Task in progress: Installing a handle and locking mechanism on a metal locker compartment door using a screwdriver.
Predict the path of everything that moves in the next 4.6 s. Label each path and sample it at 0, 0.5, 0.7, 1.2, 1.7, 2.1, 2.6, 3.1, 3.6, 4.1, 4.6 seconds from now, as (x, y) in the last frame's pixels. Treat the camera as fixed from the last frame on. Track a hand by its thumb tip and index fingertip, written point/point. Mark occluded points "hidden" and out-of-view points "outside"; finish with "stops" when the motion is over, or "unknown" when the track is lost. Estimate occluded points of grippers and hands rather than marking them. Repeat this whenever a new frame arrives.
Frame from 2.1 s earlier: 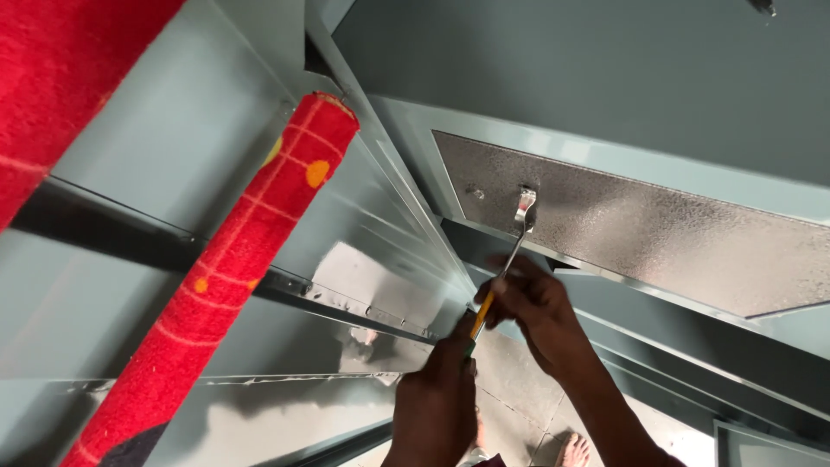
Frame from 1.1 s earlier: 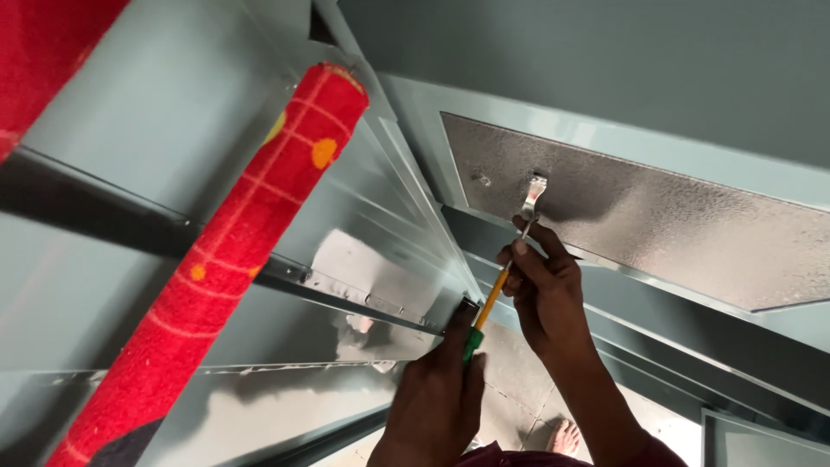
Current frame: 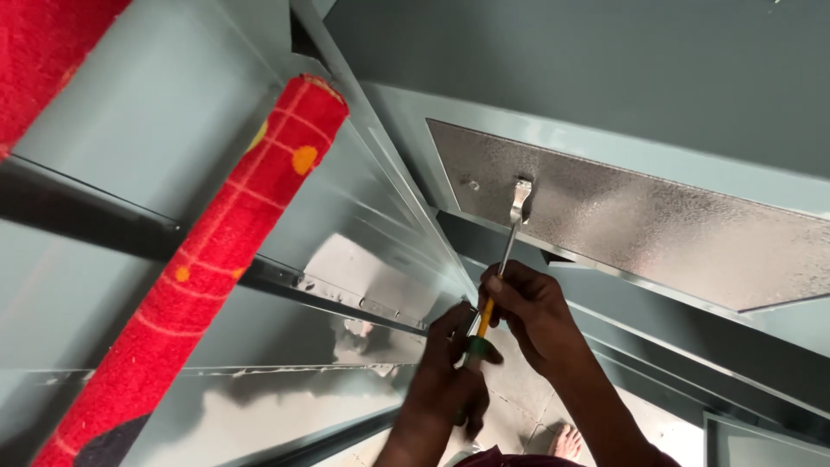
left hand: (481, 343)/(465, 300) (445, 338)/(472, 315) (468, 344)/(471, 312) (468, 357)/(462, 308) (468, 339)/(467, 299) (470, 352)/(464, 306) (457, 350)/(462, 316) (461, 352)/(460, 304) (483, 361)/(476, 308) (478, 350)/(473, 313) (473, 359)/(478, 320)
right hand: (491, 279)/(482, 284) (500, 272)/(495, 273) (502, 270)/(493, 273) (502, 270)/(490, 280) (506, 265)/(494, 273) (505, 266)/(490, 269) (499, 270)/(486, 275) (500, 270)/(485, 275) (517, 258)/(498, 269) stops

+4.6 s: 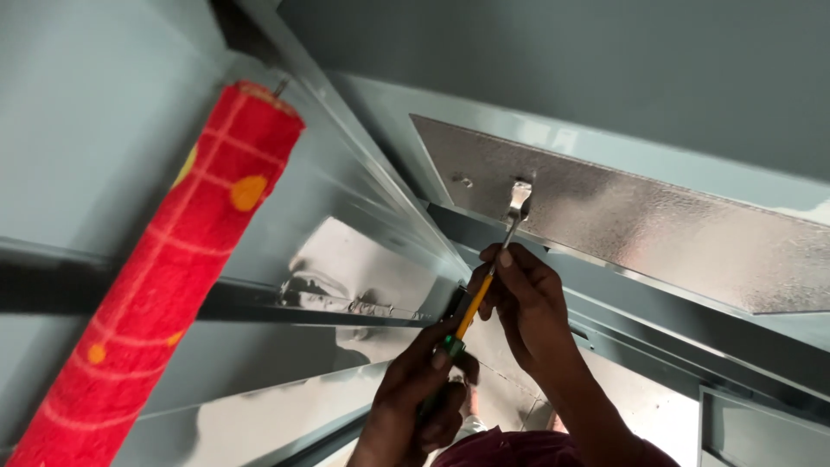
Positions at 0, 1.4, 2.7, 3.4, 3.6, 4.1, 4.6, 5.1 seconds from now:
screwdriver with green handle and yellow shaft: (475, 305) (478, 322) (481, 318) (472, 322) (461, 325) (455, 296) (449, 296) (460, 314)
left hand: (458, 362)/(464, 320) (460, 361)/(475, 331) (464, 366)/(473, 325) (449, 368)/(472, 336) (439, 373)/(460, 335) (425, 348)/(457, 307) (402, 337)/(456, 313) (450, 363)/(452, 306)
right hand: (506, 255)/(483, 261) (505, 257)/(494, 232) (508, 252)/(498, 233) (508, 255)/(496, 240) (502, 253)/(487, 239) (495, 219)/(478, 203) (495, 217)/(483, 218) (489, 259)/(478, 276)

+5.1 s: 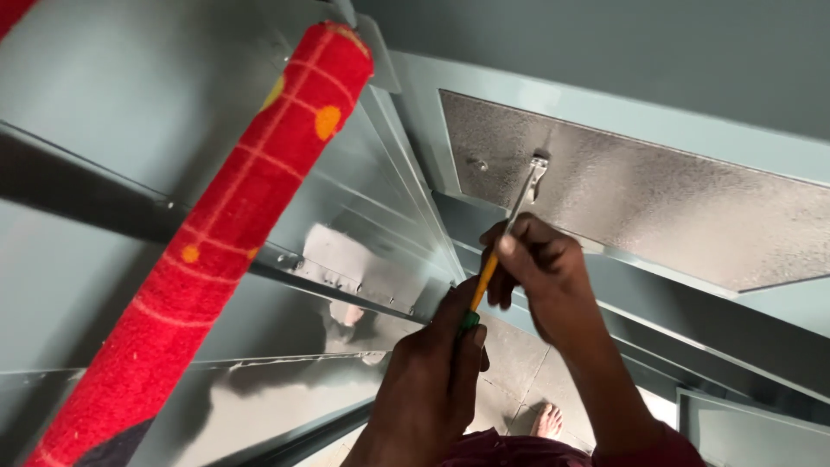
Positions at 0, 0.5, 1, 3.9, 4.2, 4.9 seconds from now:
screwdriver with green handle and yellow shaft: (482, 283) (496, 260) (477, 279) hidden (585, 417) (418, 268)
left hand: (476, 325)/(476, 273) (483, 317)/(477, 265) (477, 334)/(460, 287) (563, 112)/(577, 45) (509, 177)/(513, 154) (405, 324)/(437, 315)
right hand: (509, 231)/(497, 249) (513, 235)/(490, 246) (495, 245)/(472, 256) unknown

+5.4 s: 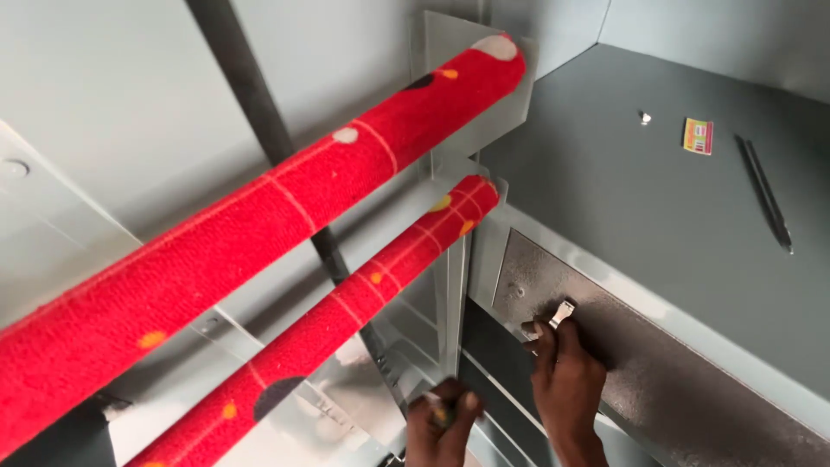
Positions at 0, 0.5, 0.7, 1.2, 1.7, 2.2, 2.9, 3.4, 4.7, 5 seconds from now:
screwdriver with green handle and yellow shaft: (437, 407) (433, 377) (471, 399) (476, 413) (487, 392) (490, 385) (486, 388) (489, 383) (481, 409) (482, 403)
left hand: (473, 397)/(477, 409) (462, 357)/(467, 357) (477, 410)/(472, 405) outside/(453, 434) (459, 433)/(465, 404) (464, 431)/(467, 391) (458, 438)/(461, 404) (481, 426)/(463, 370) (447, 451)/(440, 422) (404, 392)/(430, 392)
right hand: (543, 327)/(538, 325) (541, 319)/(534, 312) (553, 332)/(550, 317) (516, 348)/(502, 348) (536, 344)/(513, 334) (540, 342)/(516, 334) (539, 340)/(516, 336) (514, 360)/(494, 363) (522, 362)/(504, 366) (508, 374)/(498, 370)

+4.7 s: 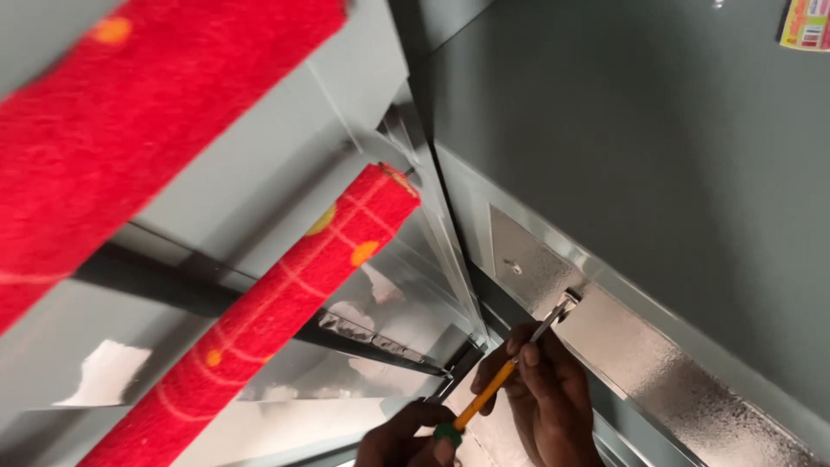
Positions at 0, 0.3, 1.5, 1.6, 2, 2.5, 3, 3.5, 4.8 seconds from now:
screwdriver with green handle and yellow shaft: (485, 394) (480, 395) (496, 401) (497, 413) (490, 404) (495, 408) (497, 404) (515, 401) (497, 405)
left hand: (451, 431)/(441, 403) (389, 381)/(426, 374) unknown
right hand: (531, 346)/(510, 350) (510, 365)/(501, 357) (533, 370)/(522, 361) (530, 378)/(516, 369) (523, 368)/(514, 367) (539, 354)/(520, 366) (540, 353)/(523, 362) (546, 353)/(527, 361) (585, 378)/(573, 359)

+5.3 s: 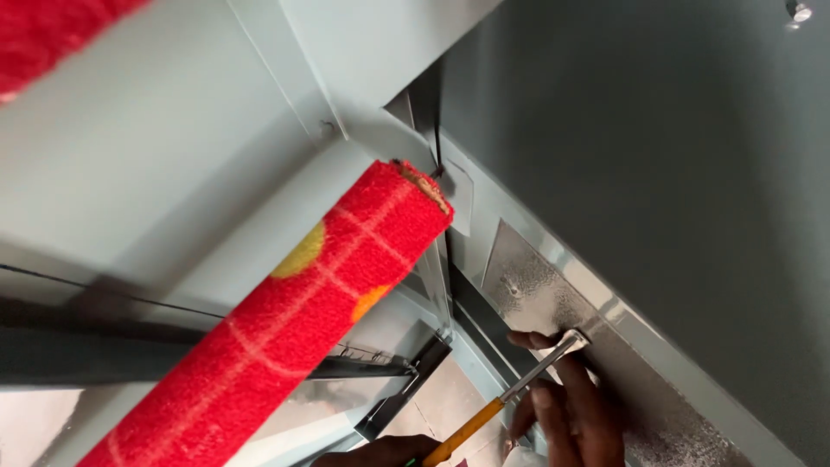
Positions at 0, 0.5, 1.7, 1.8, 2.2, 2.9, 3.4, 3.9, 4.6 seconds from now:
screwdriver with green handle and yellow shaft: (467, 429) (457, 417) (410, 412) (408, 411) (411, 412) (412, 421) (429, 424) (413, 440) (421, 449)
left hand: (432, 463)/(446, 463) (417, 466)/(419, 428) (374, 449)/(389, 422) (370, 447)/(390, 418) (357, 427)/(393, 431) (363, 447)/(392, 447) outside/(398, 438) outside/(388, 461) outside
right hand: (548, 387)/(542, 336) (537, 377)/(534, 331) (478, 386)/(467, 365) (474, 383)/(466, 364) (479, 381)/(472, 377) (484, 380)/(474, 376) (486, 378)/(474, 366) (485, 388)/(474, 378) (490, 384)/(479, 371)

